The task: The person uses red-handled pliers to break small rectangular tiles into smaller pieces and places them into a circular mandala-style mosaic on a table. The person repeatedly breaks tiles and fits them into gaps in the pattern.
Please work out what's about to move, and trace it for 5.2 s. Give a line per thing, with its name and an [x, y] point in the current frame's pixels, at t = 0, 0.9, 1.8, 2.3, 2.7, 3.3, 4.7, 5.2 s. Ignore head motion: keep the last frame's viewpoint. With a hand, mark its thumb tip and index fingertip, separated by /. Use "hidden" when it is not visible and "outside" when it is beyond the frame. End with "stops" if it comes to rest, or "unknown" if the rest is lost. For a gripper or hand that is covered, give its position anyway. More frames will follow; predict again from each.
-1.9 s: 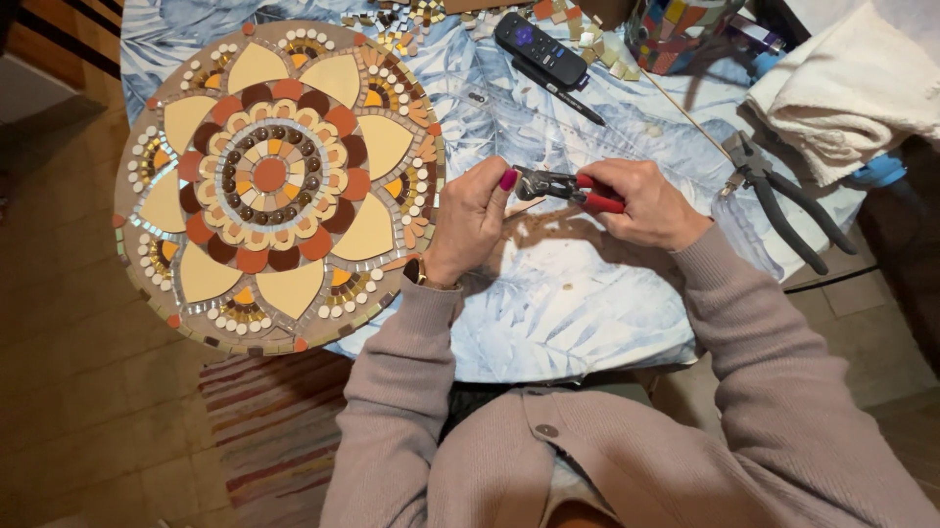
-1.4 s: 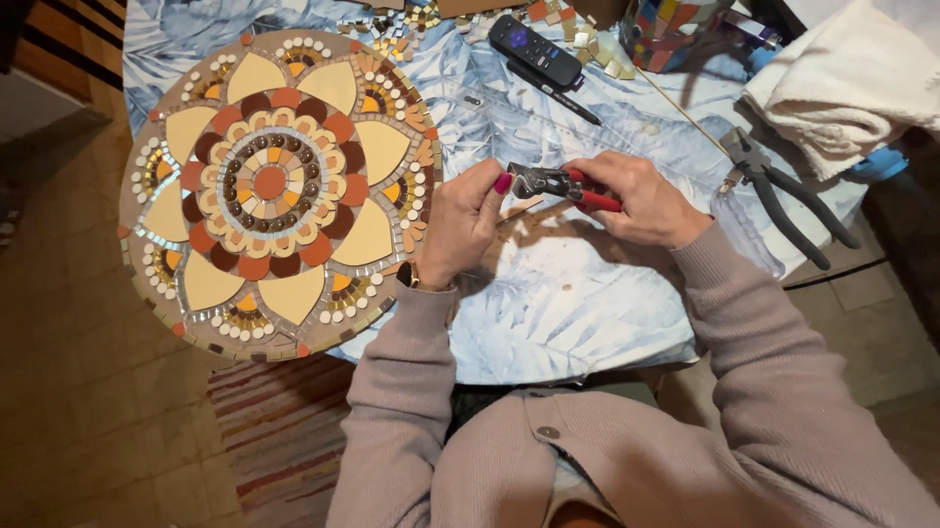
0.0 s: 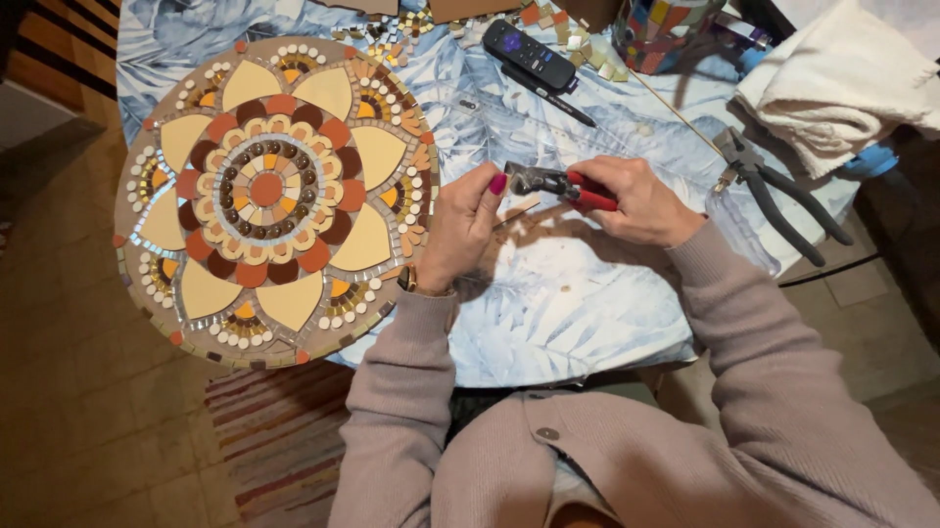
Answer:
red-handled tile pliers: [566, 185] [606, 163] [552, 188] [530, 200] [535, 198] [569, 159] [546, 131] [564, 149]
small tan tile piece: hidden [532, 193] [488, 170] [484, 170] [502, 173] [529, 179] hidden hidden
left hand: [500, 177]/[504, 200] [540, 210]/[539, 215] [479, 158]/[495, 180] [475, 162]/[487, 190] [492, 168]/[499, 184] [526, 191]/[528, 211] [469, 155]/[482, 171] [460, 160]/[467, 183]
right hand: [583, 207]/[566, 176] [569, 207]/[567, 180] [538, 234]/[518, 217] [533, 220]/[512, 192] [528, 216]/[511, 170] [530, 210]/[539, 170] [559, 182]/[548, 164] [565, 200]/[568, 183]

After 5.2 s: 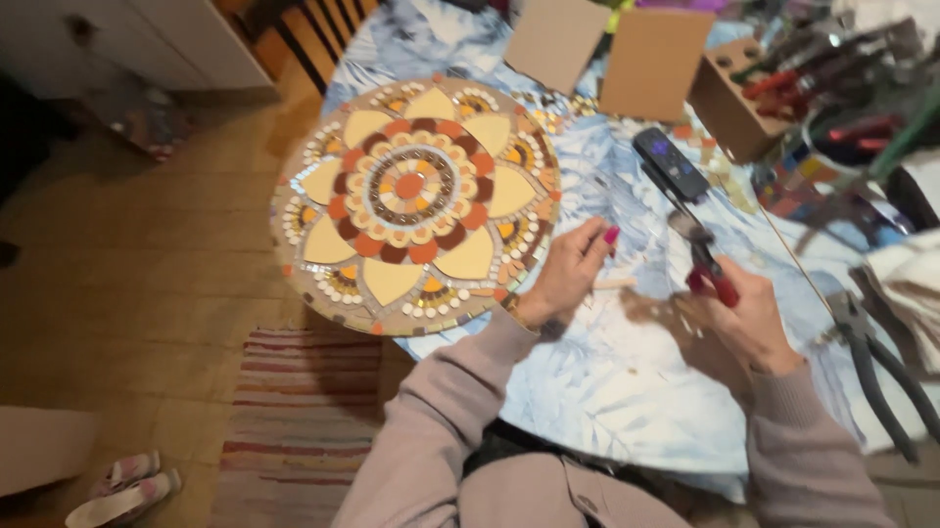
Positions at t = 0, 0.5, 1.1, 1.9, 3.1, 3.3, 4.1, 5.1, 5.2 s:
red-handled tile pliers: [702, 258] [677, 282] [665, 286] stops
left hand: [615, 233]/[609, 254] [624, 243]/[621, 258] [633, 245]/[625, 269] [635, 256]/[622, 273] [635, 253]/[623, 272] stops
right hand: [688, 301]/[694, 288] [691, 309]/[693, 282] [686, 316]/[686, 281] stops

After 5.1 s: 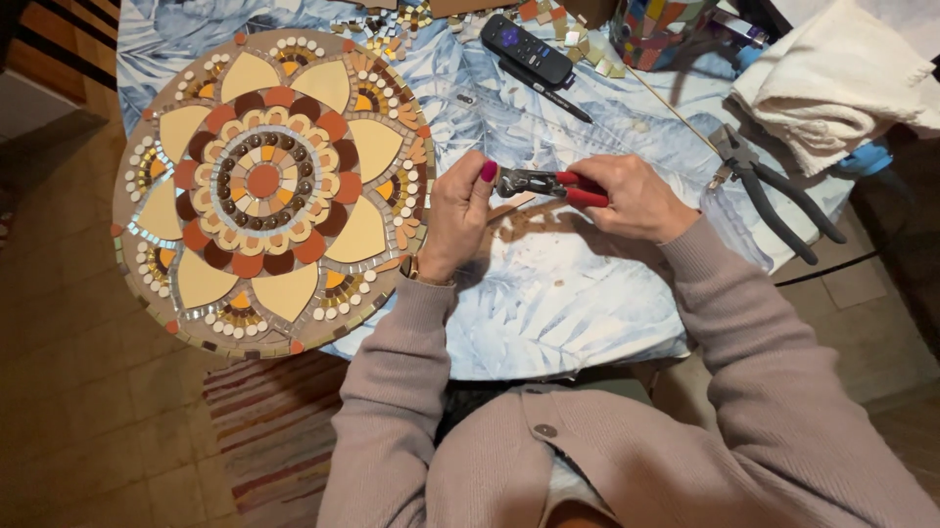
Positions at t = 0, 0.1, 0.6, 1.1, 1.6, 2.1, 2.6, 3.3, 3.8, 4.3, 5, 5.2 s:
left hand: [491, 164]/[494, 188] [491, 164]/[493, 190] [492, 166]/[493, 191] [490, 166]/[494, 192] [489, 167]/[496, 191] [487, 168]/[490, 192] [482, 173]/[482, 194] [480, 182]/[493, 178] stops

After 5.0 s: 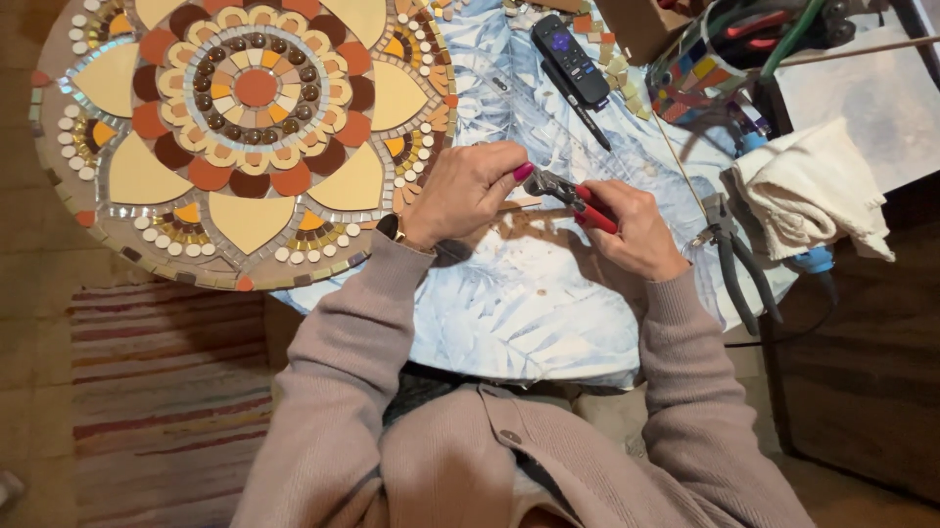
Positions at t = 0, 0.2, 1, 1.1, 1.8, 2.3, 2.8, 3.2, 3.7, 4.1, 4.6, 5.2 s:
left hand: [519, 171]/[522, 179] [521, 171]/[518, 181] [517, 176]/[513, 187] [517, 177]/[511, 189] [527, 158]/[521, 180] [538, 159]/[527, 182] [544, 160]/[530, 182] stops

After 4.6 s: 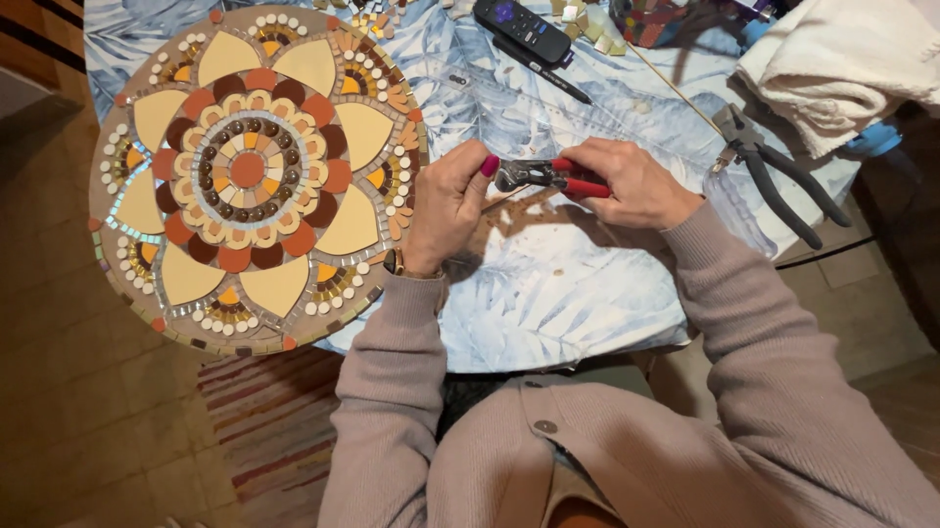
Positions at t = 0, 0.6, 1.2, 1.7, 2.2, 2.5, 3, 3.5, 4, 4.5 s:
red-handled tile pliers: [552, 175] [552, 178] [552, 178] [553, 179] [551, 178] [552, 179] [556, 177] [553, 164] [599, 133] [582, 145]
small tan tile piece: hidden hidden hidden hidden hidden hidden hidden [489, 160] [499, 156] [515, 171]
left hand: [494, 159]/[491, 181] [493, 160]/[489, 185] [493, 160]/[489, 185] [492, 162]/[489, 186] [491, 162]/[488, 186] [491, 162]/[487, 186] [490, 162]/[487, 187] [482, 156]/[491, 185] [488, 158]/[510, 166] [506, 177]/[529, 173]
right hand: [578, 197]/[559, 157] [577, 199]/[558, 164] [573, 198]/[556, 163] [573, 199]/[559, 167] [574, 199]/[558, 165] [574, 198]/[559, 168] [579, 195]/[565, 173] [573, 188]/[558, 155] [599, 180]/[628, 124] [578, 185]/[596, 128]

